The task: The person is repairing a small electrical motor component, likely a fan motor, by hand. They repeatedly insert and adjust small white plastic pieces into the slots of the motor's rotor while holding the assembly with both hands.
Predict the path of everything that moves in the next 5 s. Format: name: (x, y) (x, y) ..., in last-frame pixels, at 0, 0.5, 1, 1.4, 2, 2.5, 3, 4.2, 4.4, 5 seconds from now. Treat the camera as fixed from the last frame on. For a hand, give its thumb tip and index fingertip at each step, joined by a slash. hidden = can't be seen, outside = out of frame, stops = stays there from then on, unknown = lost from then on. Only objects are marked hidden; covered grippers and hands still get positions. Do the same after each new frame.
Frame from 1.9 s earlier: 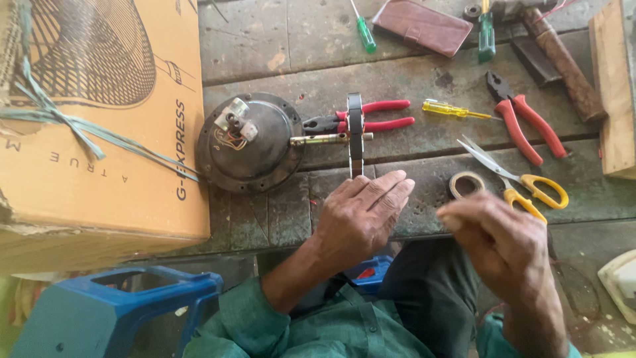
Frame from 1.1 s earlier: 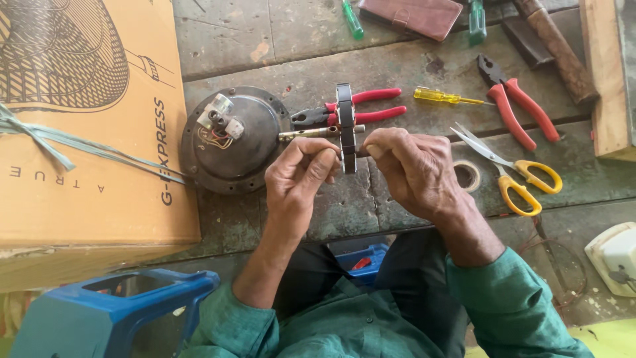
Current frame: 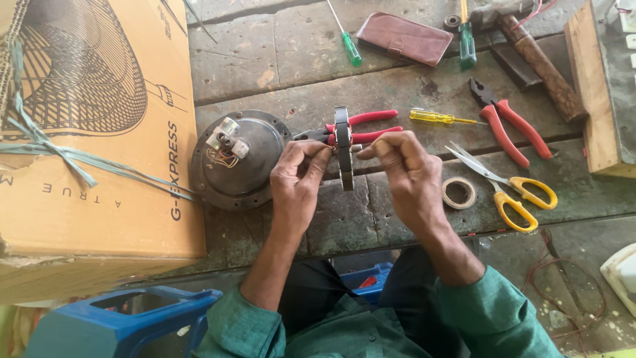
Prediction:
thin copper wire: (348, 150) (411, 155) (391, 157) (375, 159) (348, 163) (345, 151) (349, 147) hidden hidden (345, 149)
left hand: (327, 150)/(327, 148) (329, 156)/(329, 148) (325, 170)/(323, 158) (402, 213)/(404, 196) (322, 165)/(323, 163) (327, 155)/(329, 155) (331, 152)/(331, 149) (401, 203)/(405, 186) (399, 214)/(398, 201) (322, 155)/(325, 154)
right hand: (379, 143)/(376, 145) (443, 147)/(435, 150) (441, 202)/(438, 197) (407, 189)/(404, 181) (363, 158)/(365, 149) (363, 153)/(366, 148) (374, 145)/(372, 143) (437, 217)/(439, 208) (393, 185)/(389, 176) (361, 146)/(365, 141)

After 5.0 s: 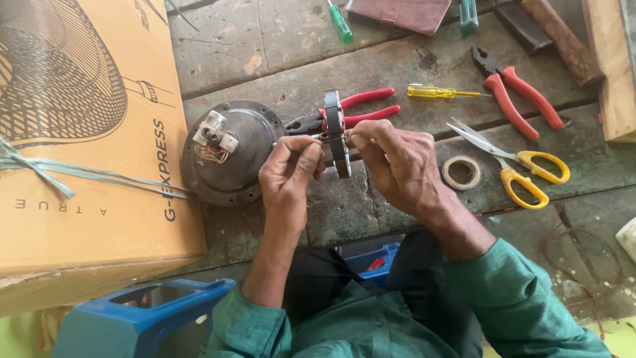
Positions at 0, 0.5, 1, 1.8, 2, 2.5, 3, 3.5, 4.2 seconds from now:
thin copper wire: (338, 140) (338, 138) hidden hidden hidden hidden hidden hidden (343, 158)
left hand: (315, 149)/(318, 146) (319, 143)/(322, 140) (323, 145)/(322, 141) (321, 162)/(324, 135) (324, 159)/(325, 141) (328, 159)/(327, 139) (322, 160)/(318, 139) (395, 216)/(401, 192) (322, 163)/(327, 156)
right hand: (355, 137)/(359, 131) (360, 137)/(361, 131) (431, 150)/(436, 151) (460, 181)/(464, 173) (464, 174)/(466, 174) (455, 189)/(461, 179) (450, 214)/(451, 204) (436, 213)/(435, 210) (358, 154)/(362, 148)

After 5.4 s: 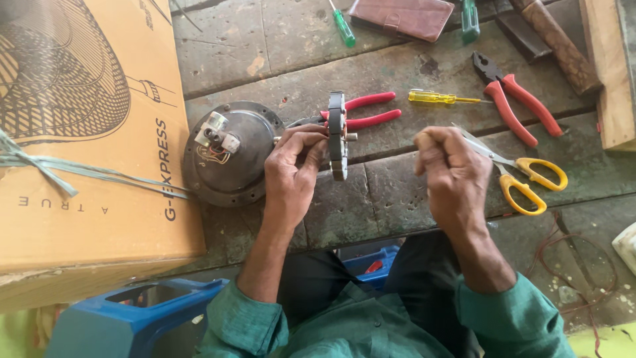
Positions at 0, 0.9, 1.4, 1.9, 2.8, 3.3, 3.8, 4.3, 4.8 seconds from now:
black and white motor rotor with shaft: (337, 136) (345, 136) (341, 128) (339, 129) (333, 123) (333, 123) (333, 123) (338, 128) (340, 131)
thin copper wire: hidden hidden (412, 185) (413, 190) hidden hidden (351, 148) (354, 152) (352, 146)
left hand: (325, 144)/(328, 138) (331, 150)/(334, 138) (327, 147)/(330, 127) (330, 152)/(326, 131) (374, 196)/(380, 161) (364, 172)/(363, 161) (337, 161)/(339, 155) (341, 164)/(345, 159) (336, 153)/(339, 146)
right hand: (421, 137)/(418, 141) (451, 183)/(454, 178) (439, 200)/(440, 193) (438, 193)/(440, 187) (432, 194)/(432, 192) (372, 144)/(371, 142) (365, 137)/(366, 135) (368, 144)/(368, 140) (368, 142)/(369, 139)

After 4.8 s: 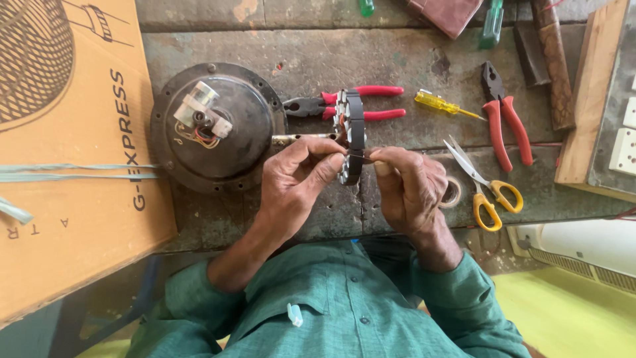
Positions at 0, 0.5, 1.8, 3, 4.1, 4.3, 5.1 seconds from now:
black and white motor rotor with shaft: (350, 136) (350, 138) (352, 147) (339, 147) (343, 142) (348, 147) (371, 154)
left hand: (339, 162)/(343, 152) (338, 160)/(341, 153) (337, 164)/(339, 158) (315, 155)/(325, 135) (316, 157)/(331, 132) (318, 155)/(331, 127) (399, 238)/(406, 219)
right hand: (379, 158)/(382, 155) (382, 151)/(380, 146) (430, 156)/(430, 162) (418, 163)/(418, 169) (449, 173)/(454, 166) (450, 190)/(454, 184) (410, 192)/(401, 186)

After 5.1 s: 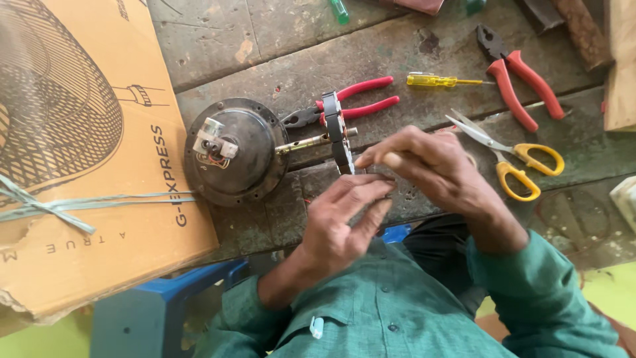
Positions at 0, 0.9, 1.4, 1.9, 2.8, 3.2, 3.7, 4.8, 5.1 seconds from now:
black and white motor rotor with shaft: (337, 133) (347, 132) (347, 137) (347, 133) (358, 131) (358, 131) (356, 131) (344, 134) (343, 134)
thin copper wire: hidden (349, 158) (345, 145) hidden hidden hidden (354, 155) (371, 136) (402, 140)
left hand: (391, 204)/(391, 184) (328, 168)/(332, 161) (325, 153)/(327, 146) (331, 149)/(331, 146) (346, 168)/(343, 156) (389, 201)/(387, 187) (332, 162)/(333, 157) (330, 147)/(329, 144) (333, 145)/(330, 140)
right hand: (383, 158)/(374, 155) (365, 156)/(370, 146) (364, 147)/(366, 139) (395, 127)/(392, 126) (439, 214)/(436, 197) (385, 173)/(379, 162) (373, 150)/(374, 143) (391, 133)/(390, 131) (421, 133)/(425, 131)

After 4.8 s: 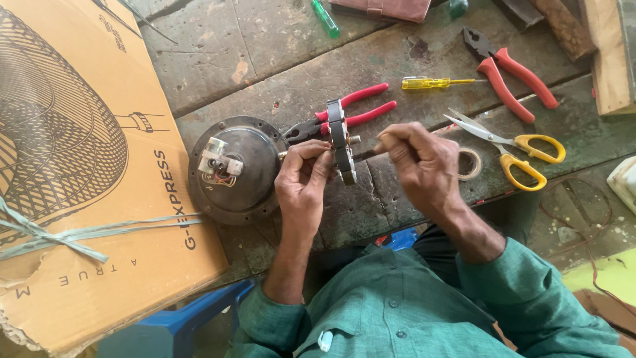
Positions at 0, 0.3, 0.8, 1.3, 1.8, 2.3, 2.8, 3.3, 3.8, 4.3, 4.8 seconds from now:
thin copper wire: (366, 141) (396, 143) (403, 141) (386, 147) (368, 153) (349, 160) (342, 145) hidden hidden hidden hidden
left hand: (327, 155)/(326, 152) (330, 153)/(327, 148) (328, 156)/(326, 135) (326, 162)/(324, 143) (395, 209)/(395, 194) (326, 169)/(329, 162) (323, 154)/(324, 149) (327, 151)/(329, 147) (328, 144)/(325, 139) (364, 175)/(356, 175) (372, 187)/(369, 178)
right hand: (385, 137)/(384, 135) (413, 134)/(417, 133) (423, 136)/(427, 132) (451, 194)/(447, 182) (381, 177)/(374, 169) (364, 154)/(366, 146) (361, 142)/(361, 134) (389, 130)/(389, 126) (435, 128)/(437, 128) (439, 178)/(440, 169) (370, 161)/(371, 152)

